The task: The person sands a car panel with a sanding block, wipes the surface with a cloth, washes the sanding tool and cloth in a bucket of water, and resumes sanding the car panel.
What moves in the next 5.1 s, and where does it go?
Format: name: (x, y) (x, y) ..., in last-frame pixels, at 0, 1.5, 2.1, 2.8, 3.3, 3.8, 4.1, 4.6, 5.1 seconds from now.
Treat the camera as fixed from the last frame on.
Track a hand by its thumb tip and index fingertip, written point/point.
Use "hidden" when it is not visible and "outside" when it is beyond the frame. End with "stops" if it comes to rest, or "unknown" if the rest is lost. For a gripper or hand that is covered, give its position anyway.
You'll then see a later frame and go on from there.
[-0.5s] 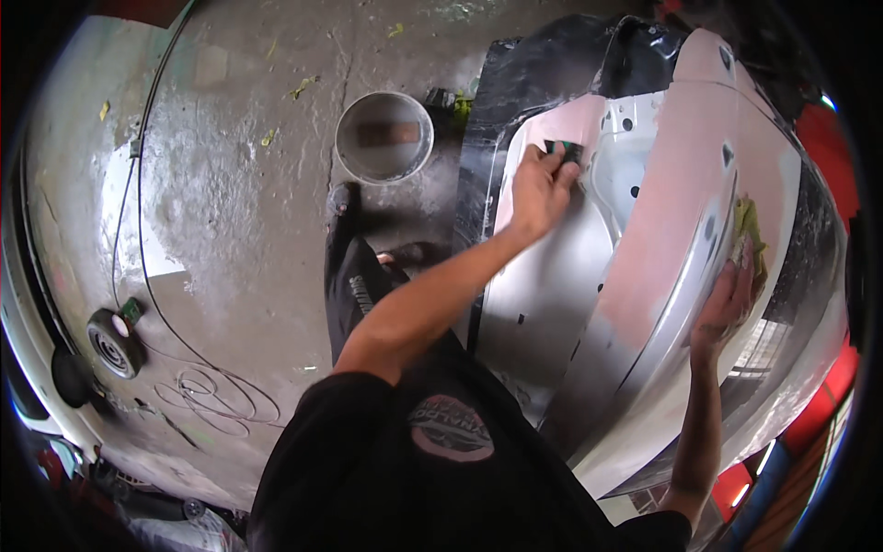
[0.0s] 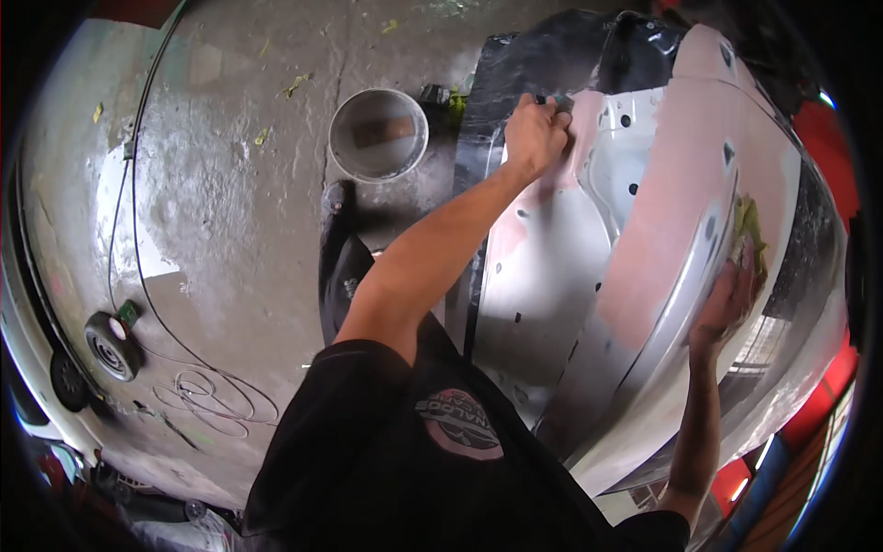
green sanding block: (552, 105) (560, 154) (544, 136) (548, 146) (538, 132) (555, 113) (565, 126) (538, 127) (552, 156)
left hand: (566, 125)/(558, 119) (566, 163)/(555, 146) (554, 153)/(545, 134) (560, 165)/(546, 144) (558, 149)/(545, 132) (571, 134)/(558, 119) (572, 138)/(560, 120) (553, 143)/(539, 128) (559, 169)/(547, 148)

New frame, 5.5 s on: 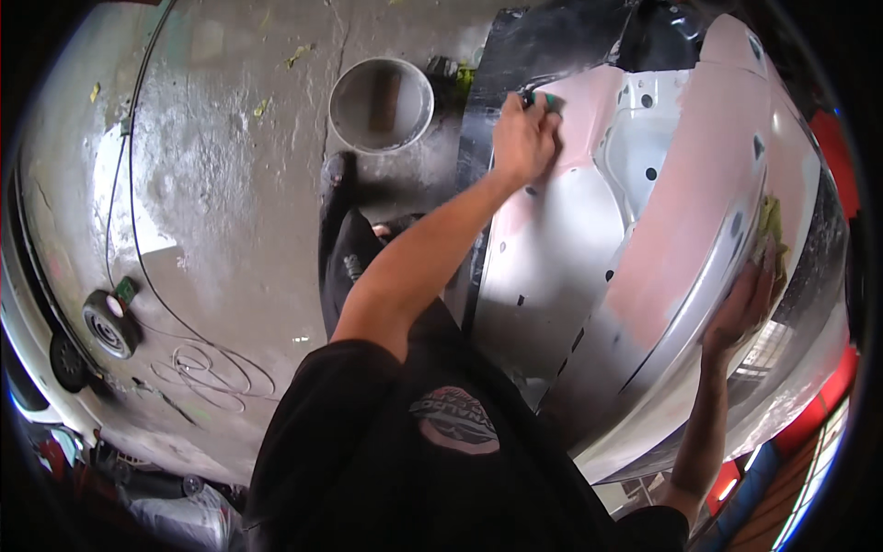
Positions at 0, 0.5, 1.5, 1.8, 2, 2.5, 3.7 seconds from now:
green sanding block: (542, 103) (572, 120) (572, 112) (571, 102) (562, 81) (560, 127) (532, 109)
left hand: (556, 128)/(544, 108) (575, 127)/(562, 110) (579, 122)/(569, 108) (581, 118)/(569, 105) (574, 104)/(562, 86) (560, 135)/(553, 122) (548, 132)/(536, 117)

